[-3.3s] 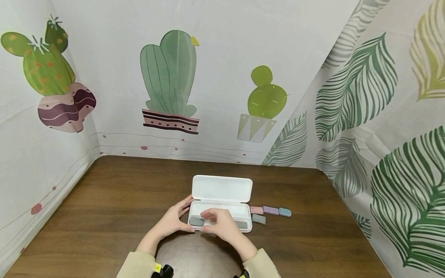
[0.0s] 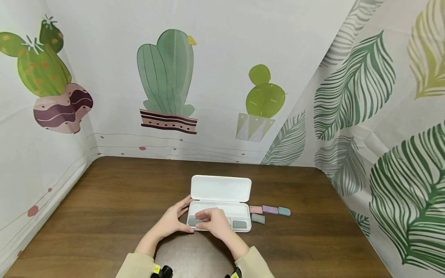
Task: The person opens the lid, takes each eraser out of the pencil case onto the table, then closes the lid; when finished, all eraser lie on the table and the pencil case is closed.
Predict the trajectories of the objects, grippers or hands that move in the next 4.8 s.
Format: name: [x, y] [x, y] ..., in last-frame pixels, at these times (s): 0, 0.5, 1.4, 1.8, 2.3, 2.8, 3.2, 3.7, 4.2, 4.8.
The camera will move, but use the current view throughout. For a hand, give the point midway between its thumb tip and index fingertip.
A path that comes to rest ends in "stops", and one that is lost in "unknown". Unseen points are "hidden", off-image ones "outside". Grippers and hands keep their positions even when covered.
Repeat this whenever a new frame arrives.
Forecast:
gray eraser: [195, 222] [195, 221] [194, 221] [195, 221] [201, 216] [224, 210] [247, 204] [264, 206] [272, 213] [272, 220]
right hand: [195, 222] [196, 223] [196, 223] [196, 221] [203, 215] [225, 209] [249, 205] [266, 206] [276, 213] [275, 220]

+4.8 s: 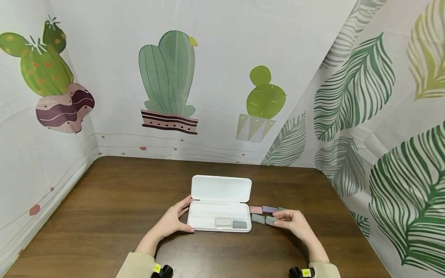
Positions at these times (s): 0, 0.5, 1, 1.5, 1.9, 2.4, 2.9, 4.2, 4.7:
right hand: [275, 220] [273, 219] [274, 218] [274, 217] [274, 216] [263, 209] [240, 214] [223, 226] [223, 226]

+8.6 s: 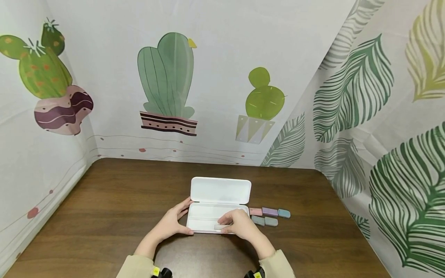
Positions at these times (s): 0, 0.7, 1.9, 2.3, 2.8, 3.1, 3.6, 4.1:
white eraser: [221, 226] [221, 226] [279, 216] [286, 223] stops
right hand: [220, 228] [221, 225] [280, 216] [288, 222] [287, 221] [287, 220] [289, 219] [286, 216]

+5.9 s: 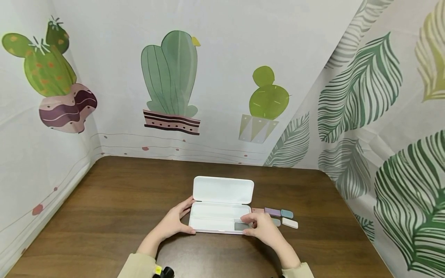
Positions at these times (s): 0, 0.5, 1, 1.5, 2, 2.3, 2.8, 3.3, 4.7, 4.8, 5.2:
gray eraser: [241, 226] [241, 226] [241, 226] [241, 226] [242, 227] [242, 227] [242, 227] [242, 227] [261, 232] stops
right hand: [242, 227] [242, 228] [241, 228] [242, 228] [242, 228] [242, 228] [242, 229] [242, 229] [262, 230] stops

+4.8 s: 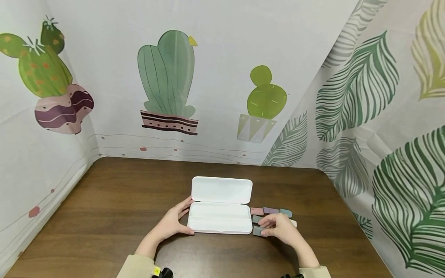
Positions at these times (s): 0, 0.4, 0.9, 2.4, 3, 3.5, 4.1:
right hand: [261, 230] [261, 228] [261, 226] [259, 189] [252, 185] [250, 186] [253, 192]

